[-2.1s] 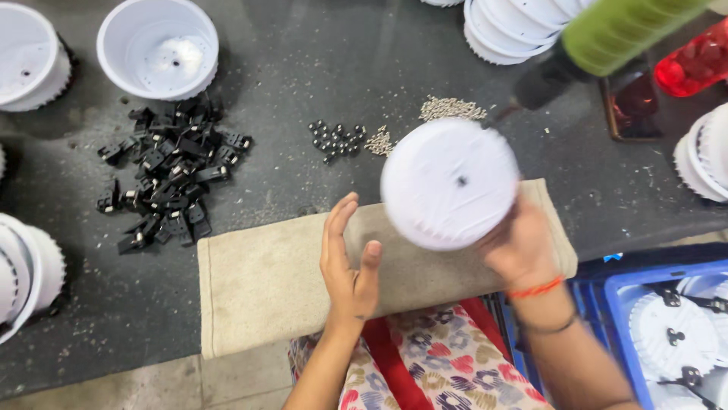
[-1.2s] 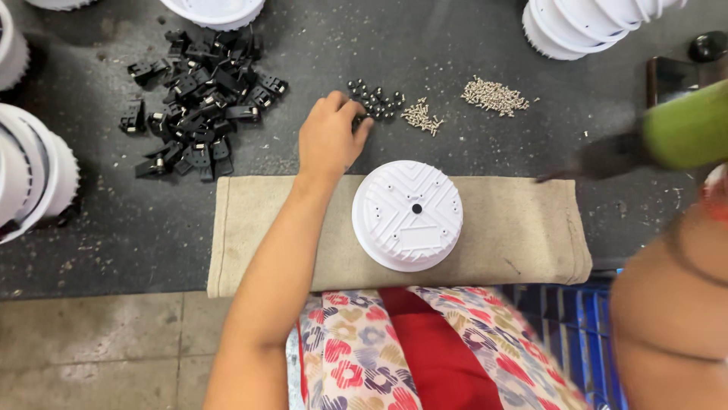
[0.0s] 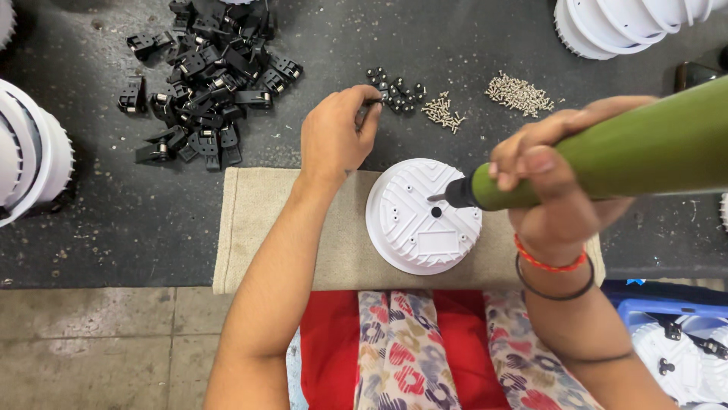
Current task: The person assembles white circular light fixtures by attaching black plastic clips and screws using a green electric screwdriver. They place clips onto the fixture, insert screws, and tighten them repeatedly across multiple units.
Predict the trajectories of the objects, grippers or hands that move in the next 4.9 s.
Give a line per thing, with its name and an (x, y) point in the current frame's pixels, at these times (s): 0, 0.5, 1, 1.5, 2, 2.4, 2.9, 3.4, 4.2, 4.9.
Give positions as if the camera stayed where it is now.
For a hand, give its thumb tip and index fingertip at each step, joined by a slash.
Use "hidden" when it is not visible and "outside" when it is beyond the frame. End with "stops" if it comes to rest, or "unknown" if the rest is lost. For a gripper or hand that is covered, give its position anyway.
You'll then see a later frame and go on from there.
white round light fixture: (425, 215) (425, 215) (425, 215) (425, 215) (425, 215) (425, 215) (425, 215) (430, 217) (410, 201) (395, 160)
green electric screwdriver: (603, 157) (628, 147) (629, 146) (617, 139) (601, 145) (606, 148) (605, 143) (596, 146) (648, 137) (703, 154)
small black cable clamp: (377, 101) (424, 156) (431, 193) (431, 194) (434, 197) (437, 197) (434, 196) (434, 196) (420, 185) (414, 149)
left hand: (376, 107)/(375, 96) (415, 160)/(419, 150) (416, 209)/(428, 194) (416, 210)/(426, 194) (418, 209)/(428, 197) (420, 209)/(431, 196) (407, 192)/(409, 168) (404, 190)/(408, 167) (393, 239)/(421, 173) (255, 105)/(256, 90)
right hand: (539, 146)/(583, 119) (619, 126)/(648, 109) (589, 129)/(621, 114) (552, 129)/(585, 112) (546, 134)/(585, 113) (527, 143)/(576, 119) (567, 125)/(601, 102) (529, 138)/(576, 107) (704, 118)/(668, 93) (424, 166)/(440, 128)

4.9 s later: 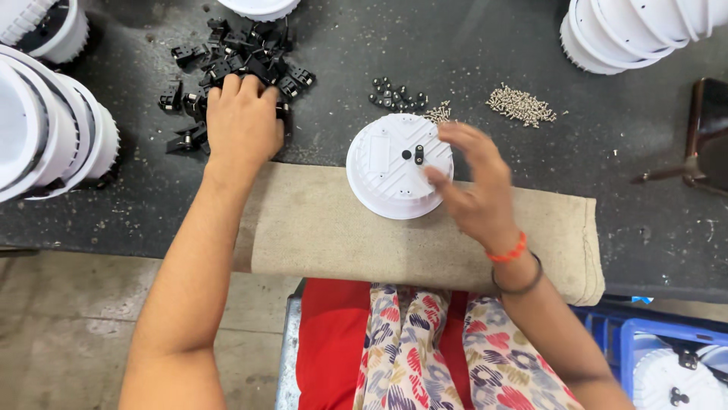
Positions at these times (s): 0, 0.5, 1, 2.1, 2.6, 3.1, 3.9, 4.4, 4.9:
white round light fixture: (400, 164) (403, 200) (410, 193) stops
small black cable clamp: (419, 154) (423, 194) stops
black plastic spring clip: (273, 110) (319, 135) (429, 236) (419, 246) (422, 251) (424, 246) stops
left hand: (277, 110)/(278, 97) (321, 148)/(317, 124) (407, 264)/(409, 238) (423, 257)/(397, 168) (425, 260)/(414, 194) stops
right hand: (428, 171)/(445, 135) (401, 234)/(411, 178) (419, 252)/(422, 231) (415, 280)/(427, 281) (418, 288)/(435, 283) (518, 172)/(509, 166) (477, 134)/(479, 125) (483, 143)/(487, 137) (469, 138)/(474, 132)

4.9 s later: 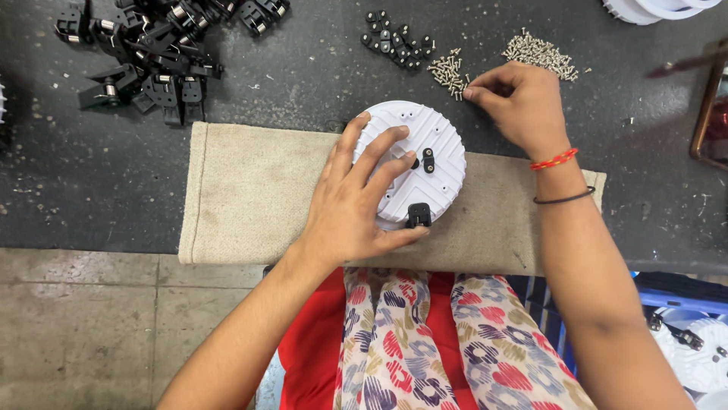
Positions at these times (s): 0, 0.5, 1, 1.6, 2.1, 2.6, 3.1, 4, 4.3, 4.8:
green electric screwdriver: (700, 59) (700, 59) (700, 59) (700, 59) (700, 59) (700, 59) hidden hidden (643, 190) (626, 196)
small silver screw: (464, 93) (468, 118) (423, 212) stops
small silver screw: hidden hidden hidden hidden (457, 88) (459, 103) (413, 207) stops
left hand: (418, 233)/(409, 159) (416, 234)/(411, 161) (418, 230)/(412, 161) (413, 231)/(409, 157) (410, 232)/(404, 160) (415, 232)/(407, 158) (419, 228)/(410, 157) (419, 226)/(413, 157) (425, 224)/(418, 155) (429, 223)/(420, 154)
right hand: (466, 89)/(471, 82) (470, 116)/(475, 109) (435, 218)/(434, 202) (498, 108)/(492, 97) (458, 82)/(459, 74) (463, 105)/(460, 100) (429, 214)/(423, 202) unknown

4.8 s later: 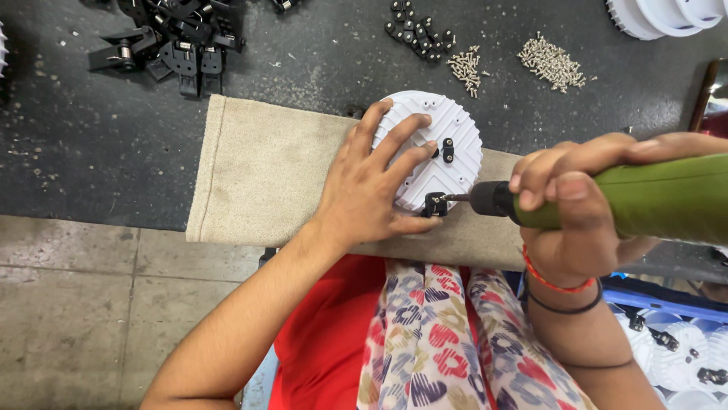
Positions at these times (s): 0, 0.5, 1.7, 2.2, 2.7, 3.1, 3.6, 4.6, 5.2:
white round light fixture: (428, 154) (428, 154) (428, 154) (428, 154) (428, 154) (428, 154) (422, 158) (412, 173) (437, 169)
green electric screwdriver: (626, 199) (623, 197) (630, 201) (621, 185) (642, 172) (623, 193) (661, 135) (709, 152) (709, 152)
small black cable clamp: (448, 150) (448, 150) (448, 150) (448, 150) (448, 150) (448, 150) (449, 154) (407, 169) (429, 173)
black plastic spring clip: (435, 205) (432, 206) (431, 210) (426, 209) (432, 211) (433, 211) (435, 215) (417, 114) (436, 113)
black plastic spring clip: hidden hidden hidden hidden hidden hidden hidden outside (288, 47)
left hand: (433, 218)/(430, 149) (436, 218)/(432, 149) (443, 211)/(436, 141) (443, 212)/(439, 144) (440, 209)/(436, 140) (436, 210)/(434, 141) (435, 204)/(423, 124) (378, 71)/(385, 57) (313, 71)/(295, 44)
right hand: (578, 175)/(654, 146) (545, 182)/(639, 131) (578, 181)/(639, 160) (537, 177)/(602, 149) (607, 146)/(661, 128) (546, 174)/(614, 154) (679, 179)/(643, 109) (452, 160)/(445, 156) (452, 179)/(457, 166)

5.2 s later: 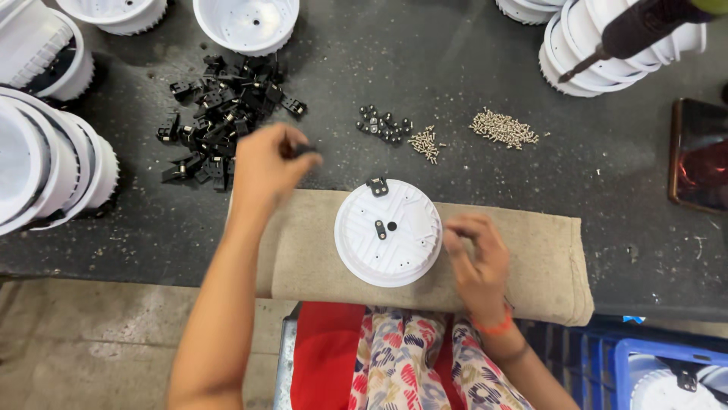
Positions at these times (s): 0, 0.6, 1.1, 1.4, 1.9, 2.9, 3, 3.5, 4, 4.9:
green electric screwdriver: (654, 23) (654, 23) hidden hidden hidden (666, 183) (640, 206) (599, 214) (583, 201) (602, 206)
black plastic spring clip: (298, 149) (399, 324) (417, 272) (419, 279) (423, 273) (424, 255) stops
left hand: (320, 163)/(306, 146) (406, 338)/(396, 321) (424, 283)/(397, 226) (428, 290)/(395, 221) (432, 283)/(402, 217) (433, 267)/(412, 202) (434, 266)/(415, 203) (442, 266)/(420, 201) (439, 265)/(419, 200) (434, 268)/(415, 204)
right hand: (443, 235)/(447, 223) (407, 347)/(416, 313) (415, 302)/(429, 304) (419, 311)/(437, 319) (432, 308)/(447, 310) (691, 221)/(697, 187) (627, 211)/(644, 184) (513, 204)/(561, 172) (493, 195)/(534, 164) (558, 215)/(573, 178)

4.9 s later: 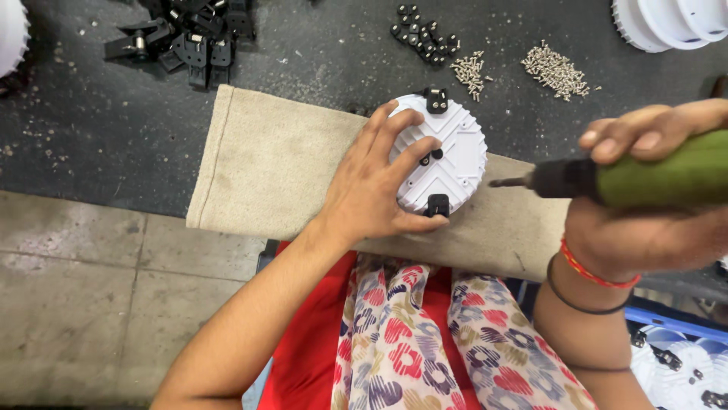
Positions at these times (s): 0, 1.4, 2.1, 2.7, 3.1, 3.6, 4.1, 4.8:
green electric screwdriver: (643, 177) hidden outside outside outside outside outside hidden
small silver screw: hidden hidden hidden (482, 101) (476, 97) (475, 94) (482, 98) (440, 205)
right hand: (635, 183)/(659, 143) (486, 101)/(488, 89) (496, 108)/(492, 97) (497, 116)/(492, 98) (476, 97)/(478, 88) (476, 96)/(478, 83) (480, 100)/(480, 89) (445, 213)/(448, 197)

